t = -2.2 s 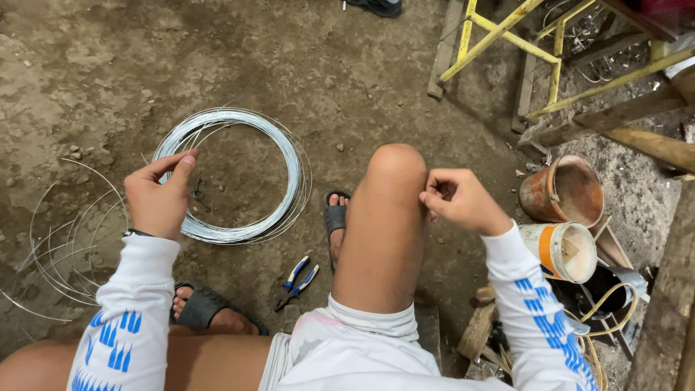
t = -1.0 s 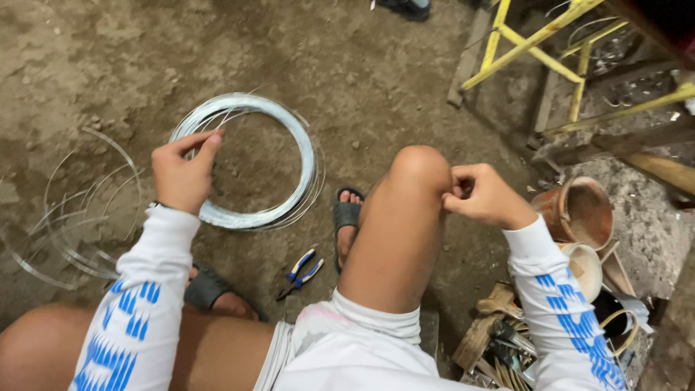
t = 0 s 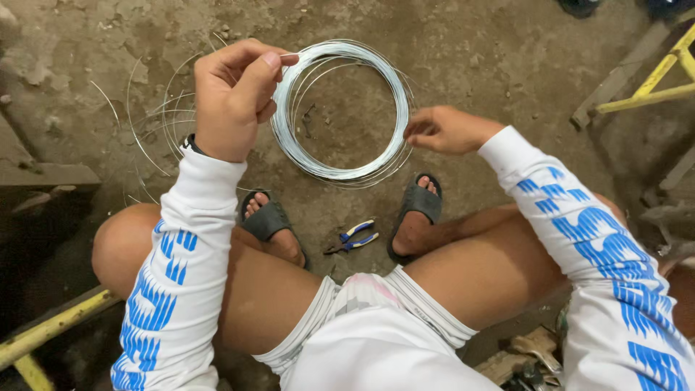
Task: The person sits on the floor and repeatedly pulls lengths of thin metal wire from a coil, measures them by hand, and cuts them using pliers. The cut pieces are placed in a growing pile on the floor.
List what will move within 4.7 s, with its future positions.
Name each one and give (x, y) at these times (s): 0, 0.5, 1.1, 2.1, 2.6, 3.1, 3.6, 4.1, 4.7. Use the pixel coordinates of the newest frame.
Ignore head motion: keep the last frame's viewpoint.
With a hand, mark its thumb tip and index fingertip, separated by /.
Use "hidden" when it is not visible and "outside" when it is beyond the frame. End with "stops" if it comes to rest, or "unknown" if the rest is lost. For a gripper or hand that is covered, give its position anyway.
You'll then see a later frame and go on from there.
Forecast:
short thin metal wire piece: (304, 53) (322, 72) (312, 85) (283, 72) (283, 46) hidden hidden hidden hidden
long thin metal wire strand: hidden (353, 10) (353, 10) outside outside outside outside outside outside
left hand: (275, 54)/(292, 60) (280, 58)/(298, 65) (269, 44)/(287, 57) (265, 64)/(278, 75) (260, 46)/(236, 19) outside outside outside (457, 109)/(463, 96)
right hand: (414, 144)/(404, 136) (358, 182)/(356, 181) (327, 163)/(322, 148) (336, 38)/(339, 19) outside (415, 40)/(406, 40) (424, 88)/(418, 81) (414, 130)/(405, 114) outside

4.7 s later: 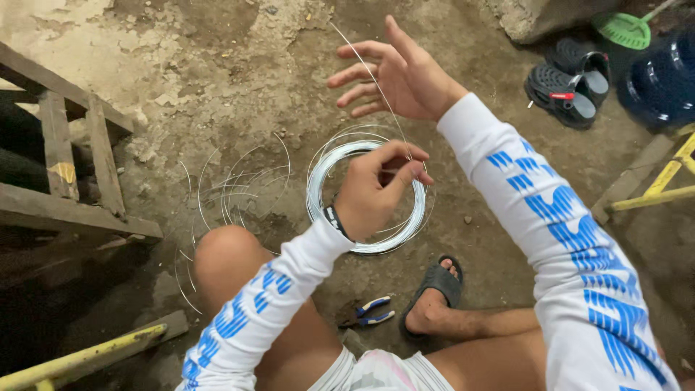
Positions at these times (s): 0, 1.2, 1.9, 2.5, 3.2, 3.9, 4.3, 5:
short thin metal wire piece: hidden (459, 90) (357, 118) (371, 117) (348, 117) (318, 108) (309, 104) (338, 99)
long thin metal wire strand: (386, 100) (301, 129) (355, 115) (380, 111) (351, 109) (300, 118) (302, 118) (301, 106)
left hand: (418, 167)/(423, 160) (379, 143)/(393, 152) (278, 102)/(294, 95) (293, 102)/(312, 107) (264, 100)/(283, 101) (245, 91)/(269, 89) (226, 90)/(251, 89) (264, 82)/(288, 84)
right hand: (388, 29)/(343, 54) outside (414, 144)/(412, 138) (419, 143)/(420, 132) (432, 145)/(431, 147) (470, 142)/(465, 142) (478, 140)/(475, 136) (364, 101)/(363, 95)

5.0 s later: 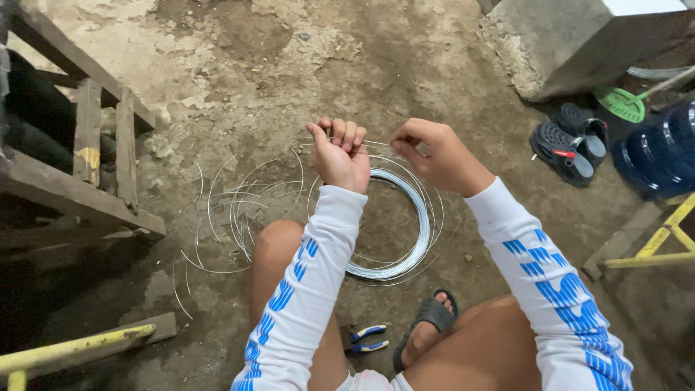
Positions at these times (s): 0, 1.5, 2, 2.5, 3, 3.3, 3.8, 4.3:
short thin metal wire piece: (371, 143) (372, 147) (406, 150) (416, 204) (402, 187) stops
long thin metal wire strand: (378, 152) (374, 149) (410, 150) (421, 195) (401, 177) (396, 172) stops
left hand: (305, 121)/(327, 124) (311, 125)/(334, 131) (308, 129)/(351, 123) (403, 216)/(410, 218) (403, 200)/(405, 201) (404, 197)/(404, 199) (405, 198)/(405, 198) (402, 193)/(403, 195)
right hand: (395, 148)/(396, 143) (384, 159)/(379, 143) (438, 142)/(436, 135) (436, 191)/(433, 181) (425, 230)/(424, 205) (414, 239)/(420, 226) (411, 225)/(417, 227) (409, 228)/(412, 232)

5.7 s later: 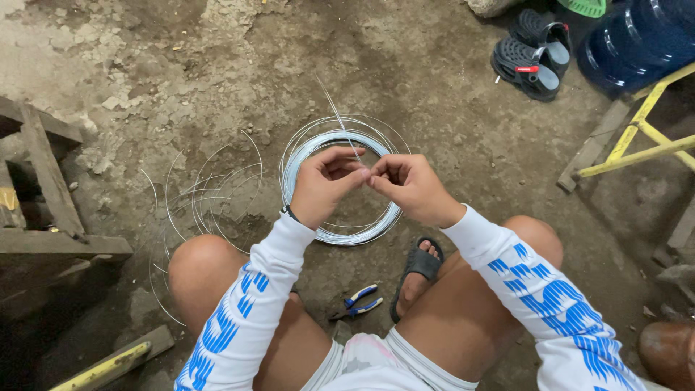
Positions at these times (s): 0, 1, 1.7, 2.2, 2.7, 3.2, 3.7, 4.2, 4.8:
short thin metal wire piece: (356, 155) (357, 158) (358, 158) (358, 158) (358, 158) (356, 159) (358, 162) (354, 159) (348, 168)
long thin metal wire strand: (345, 133) (343, 136) (342, 135) (339, 138) (339, 140) (337, 143) (341, 143) (344, 140) (337, 144)
left hand: (361, 172)/(363, 154) (363, 170)/(362, 154) (362, 171)/(361, 160) (362, 169)/(359, 159) (365, 167)/(362, 159) (363, 169)/(358, 159) (346, 157)/(339, 145) (357, 169)/(349, 155) (352, 181)/(344, 167)
right hand: (371, 181)/(370, 185) (369, 183)/(369, 181) (371, 177)/(369, 178) (374, 176)/(371, 175) (376, 173)/(373, 172) (373, 173)/(372, 175) (379, 185)/(381, 187) (386, 192)/(386, 188) (359, 188)/(358, 189)

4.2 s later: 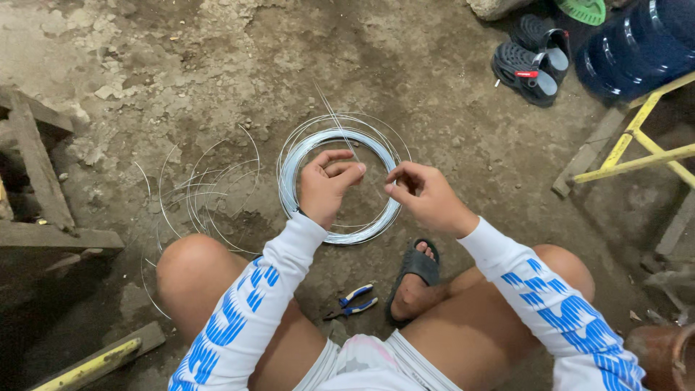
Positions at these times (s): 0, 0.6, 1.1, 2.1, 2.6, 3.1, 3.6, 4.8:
short thin metal wire piece: (356, 159) (349, 167) (349, 174) (358, 169) (360, 177) (353, 176) (357, 174) (360, 181)
long thin metal wire strand: (346, 139) (339, 142) (338, 149) (350, 148) (349, 149) (344, 150) (352, 150) (356, 152)
left hand: (359, 169)/(351, 154) (353, 180)/(345, 166) (344, 169)/(336, 154) (359, 181)/(355, 165) (357, 173)/(354, 155) (347, 164)/(343, 151) (358, 176)/(354, 162) (359, 174)/(354, 161)
right hand: (387, 193)/(387, 188) (360, 187)/(359, 188) (364, 205)/(365, 206) (367, 194)/(366, 196) (372, 210)/(374, 213) (369, 218)/(369, 221) (369, 201)/(368, 195) (367, 204)/(366, 199)

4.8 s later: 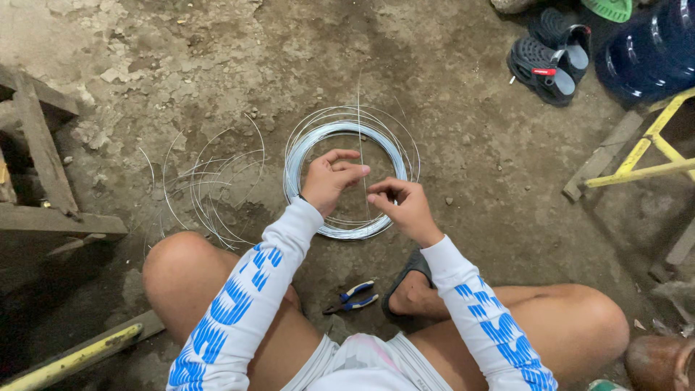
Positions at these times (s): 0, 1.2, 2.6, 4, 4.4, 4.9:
short thin metal wire piece: (364, 176) (361, 166) (353, 146) (370, 154) stops
long thin metal wire strand: (361, 147) (364, 143) (360, 121) (380, 128) (380, 133) (377, 133)
blue and white handled pliers: (350, 301) (350, 301) (350, 301) (420, 178) (390, 182) (390, 183)
left hand: (363, 169)/(358, 155) (360, 172)/(358, 168) (350, 165)/(350, 163) (359, 181)/(360, 181) stops
right hand: (371, 200)/(369, 195) (358, 202)/(359, 204) (367, 291)/(357, 270) (430, 198)/(414, 196) (408, 202)/(381, 175) (406, 201)/(385, 174)

